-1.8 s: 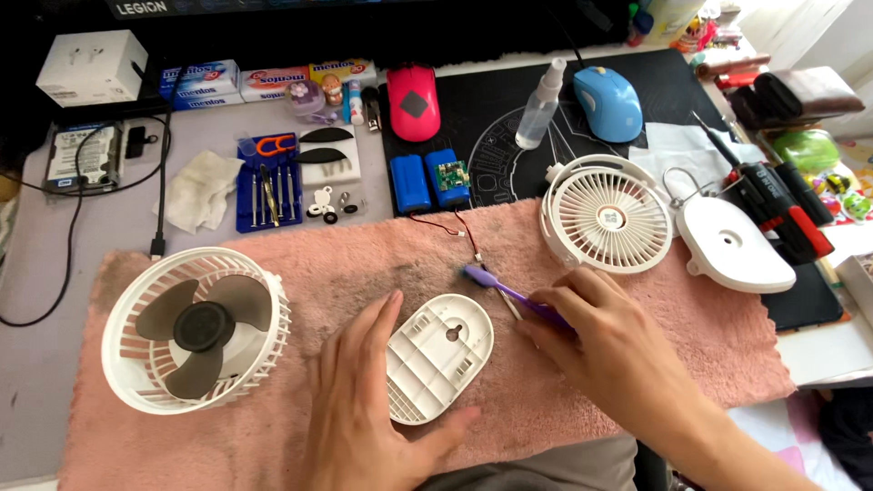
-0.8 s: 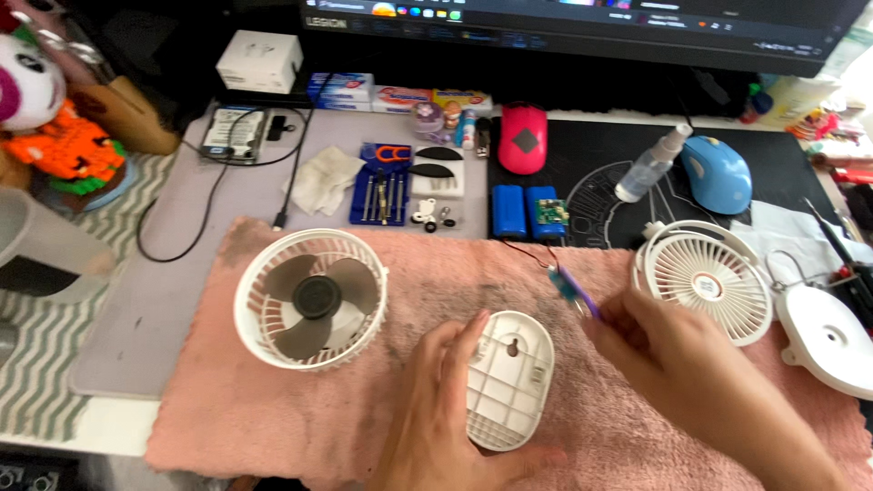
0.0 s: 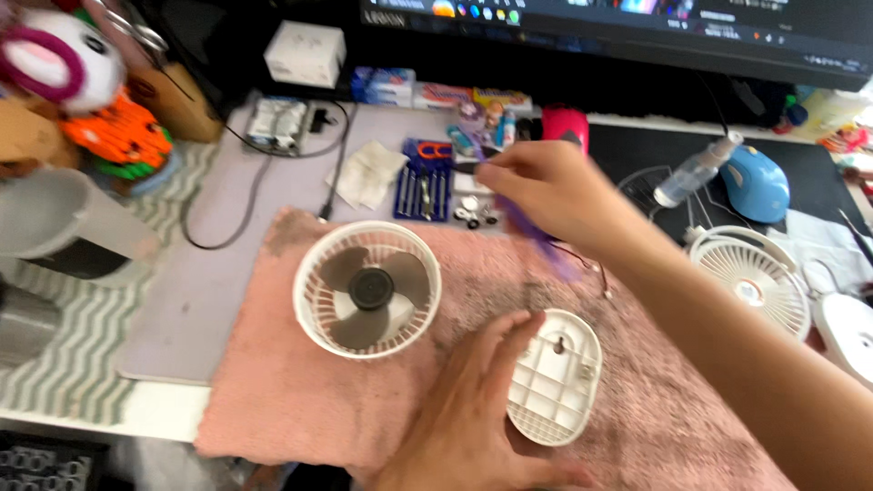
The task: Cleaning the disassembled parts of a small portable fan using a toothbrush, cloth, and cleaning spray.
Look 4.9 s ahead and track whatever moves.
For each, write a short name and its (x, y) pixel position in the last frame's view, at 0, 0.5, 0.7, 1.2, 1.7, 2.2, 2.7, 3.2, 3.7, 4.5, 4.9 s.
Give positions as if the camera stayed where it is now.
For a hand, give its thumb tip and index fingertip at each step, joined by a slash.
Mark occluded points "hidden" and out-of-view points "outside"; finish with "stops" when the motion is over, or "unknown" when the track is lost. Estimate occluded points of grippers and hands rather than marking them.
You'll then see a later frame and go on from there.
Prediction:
purple toothbrush: (518, 218) (717, 372) (760, 385) (706, 355) (657, 350) (653, 336) (653, 339) (653, 314) (656, 286) (669, 284) (659, 300)
white oval ribbed fan base plate: (554, 378) (571, 377) (616, 384) (627, 391) (614, 383) stops
left hand: (585, 481)/(540, 315) (582, 461)/(571, 294) (648, 472)/(607, 307) (623, 481)/(583, 298) (615, 466)/(572, 297) (611, 471)/(571, 296) (612, 470)/(571, 295) (605, 475)/(566, 295) (598, 479)/(565, 295) stops
right hand: (480, 172)/(482, 190) (724, 400)/(710, 384) (743, 398)/(742, 380) (676, 366)/(665, 352) (657, 367)/(644, 360) (655, 352)/(651, 346) (648, 360)/(628, 349) (660, 325)/(628, 328) (664, 303)/(631, 300) (648, 312)/(638, 299) (631, 329)/(629, 316)

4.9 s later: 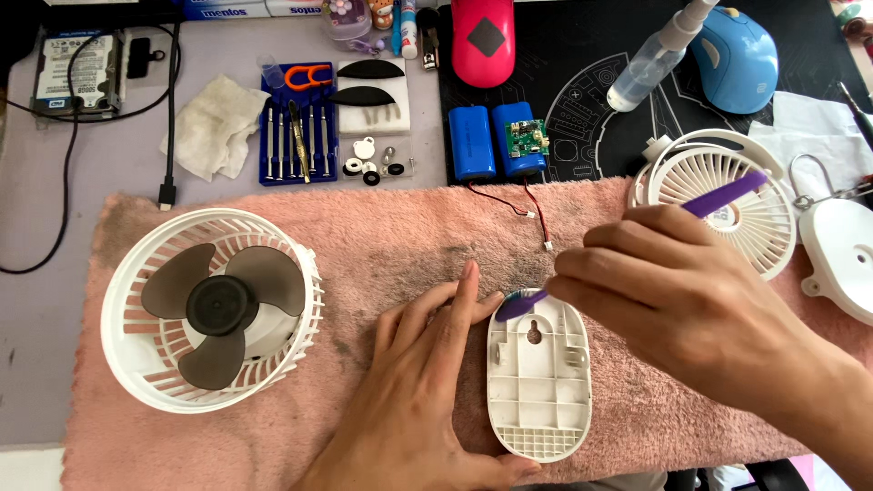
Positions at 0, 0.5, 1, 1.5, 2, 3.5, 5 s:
purple toothbrush: (587, 269) (589, 266) (600, 262) (602, 263) (584, 259) (580, 263) (745, 296)
left hand: (530, 473)/(472, 264) (535, 473)/(474, 263) (532, 474)/(472, 265) (535, 477)/(470, 263) (530, 477)/(470, 266) (529, 474)/(473, 264) (549, 472)/(467, 278)
right hand: (558, 303)/(556, 284) (598, 279)/(559, 275) (594, 279)/(575, 264) (587, 296)/(559, 276) (607, 259)/(555, 282) (591, 260)/(553, 281) (679, 290)/(706, 239)

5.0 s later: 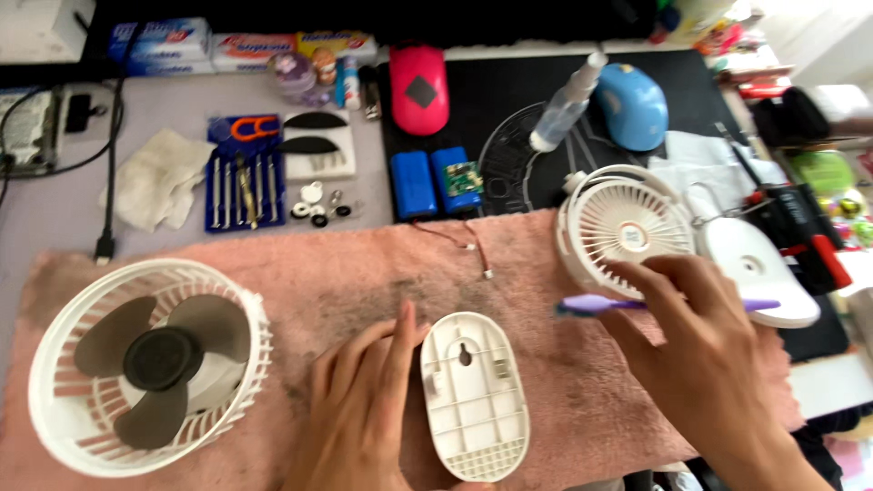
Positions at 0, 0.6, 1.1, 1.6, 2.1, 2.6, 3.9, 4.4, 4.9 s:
purple toothbrush: (648, 306) (680, 291) (518, 333) (511, 310) (500, 327) (494, 321) (491, 290) (501, 293) (510, 312)
white oval ribbed fan base plate: (473, 397) (478, 397) (463, 409) stops
left hand: (492, 487)/(405, 308) (489, 466)/(421, 312) outside/(412, 301) outside/(402, 303) outside/(401, 300) stops
right hand: (597, 305)/(612, 259) (636, 284)/(637, 273) (495, 350)/(491, 339) (484, 324)/(491, 317) (477, 350)/(476, 344) (477, 341)/(477, 341) (486, 304)/(462, 310) (496, 305)/(472, 300) (500, 323)/(489, 321)

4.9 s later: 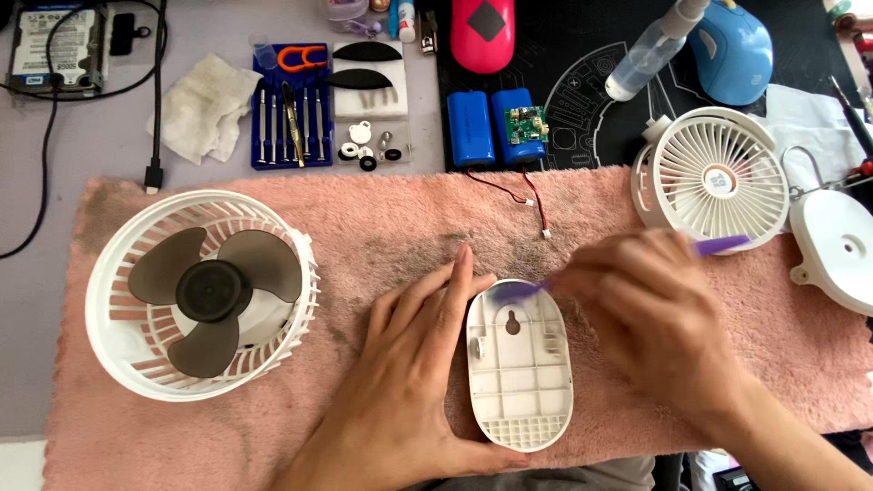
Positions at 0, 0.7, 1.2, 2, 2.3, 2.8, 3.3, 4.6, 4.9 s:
purple toothbrush: (580, 276) (578, 281) (567, 286) (586, 301) (581, 303) (601, 289) (644, 317) (612, 311) (619, 279)
white oval ribbed fan base plate: (520, 366) (520, 366) (520, 366) (522, 367) (522, 367) (524, 370) (499, 408) (495, 366) (498, 362)
left hand: (530, 468)/(467, 254) (531, 464)/(467, 253) (534, 461)/(468, 255) (533, 464)/(471, 254) (533, 464)/(471, 254) (537, 466)/(473, 256) outside/(491, 281) (458, 424)/(529, 262) (442, 442)/(551, 261)
right hand: (567, 287)/(553, 283) (547, 295)/(543, 290) (550, 301)/(541, 299) (563, 309)/(560, 309) (555, 313)/(550, 308) (569, 297)/(572, 290) (639, 325)/(624, 320) (608, 334)/(583, 335) (605, 312)/(588, 319)

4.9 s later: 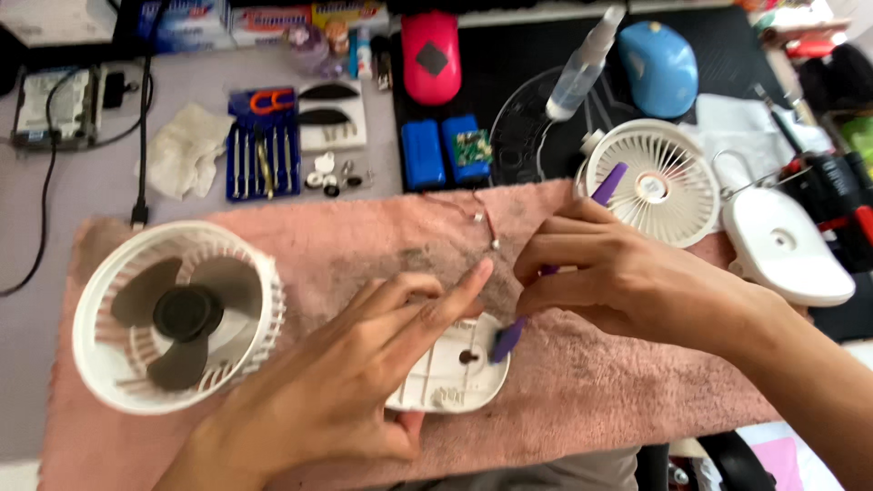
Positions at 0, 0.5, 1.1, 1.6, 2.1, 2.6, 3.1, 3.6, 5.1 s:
purple toothbrush: (543, 280) (533, 278) (527, 262) (523, 268) (533, 329) (522, 319) (527, 308) (539, 277) (539, 354)
white oval ribbed fan base plate: (443, 363) (442, 360) (443, 357) (444, 345) (460, 341) (455, 340) (456, 341) (457, 343) (444, 345)
left hand: (401, 443)/(478, 268) (402, 434)/(482, 261) (410, 414)/(467, 254) (427, 401)/(448, 252) (498, 377)/(375, 282) (500, 375)/(385, 281) (500, 378)/(391, 282) (499, 381)/(390, 285) (454, 390)/(384, 269)
right hand: (531, 310)/(521, 318) (513, 324)/(515, 327) (513, 294)/(510, 286) (511, 293)/(509, 288) (527, 337)/(509, 329) (519, 327)/(494, 324) (537, 313)/(500, 313) (565, 268)/(517, 286) (539, 363)/(516, 350)

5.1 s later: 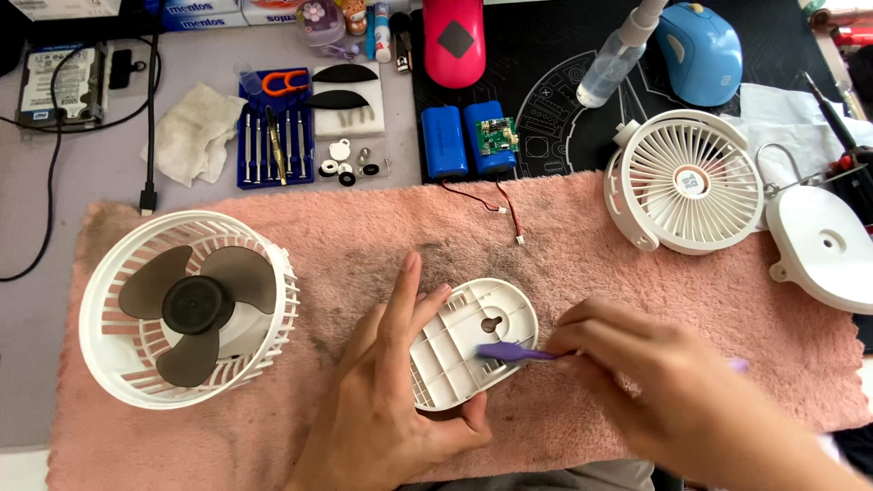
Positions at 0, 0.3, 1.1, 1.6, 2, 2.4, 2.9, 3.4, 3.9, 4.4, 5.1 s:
purple toothbrush: (566, 356) (563, 351) (571, 334) (521, 334) (527, 327) (583, 298) (591, 363) (576, 356) (558, 392) (569, 367) (525, 398)
white oval ribbed fan base plate: (467, 344) (467, 345) (461, 344) (458, 344) (458, 345) (464, 342) (457, 361) (497, 371) (495, 365) stops
left hand: (475, 391)/(406, 262) (472, 393)/(409, 262) (477, 401)/(407, 257) (474, 408)/(405, 250) (468, 408)/(407, 249) (497, 393)/(407, 264) (448, 461)/(453, 271) (542, 461)/(451, 261) (534, 439)/(433, 270) (533, 450)/(428, 275) (526, 444)/(426, 274)
right hand: (566, 366)/(541, 350) (570, 364)/(555, 353) (575, 342)/(557, 335) (510, 344)/(490, 346) (525, 344)/(495, 341) (590, 300)/(563, 305) (595, 382)/(576, 350) (582, 368)/(558, 339) (561, 422)/(549, 410) (596, 396)/(564, 366) (529, 420)/(506, 388)

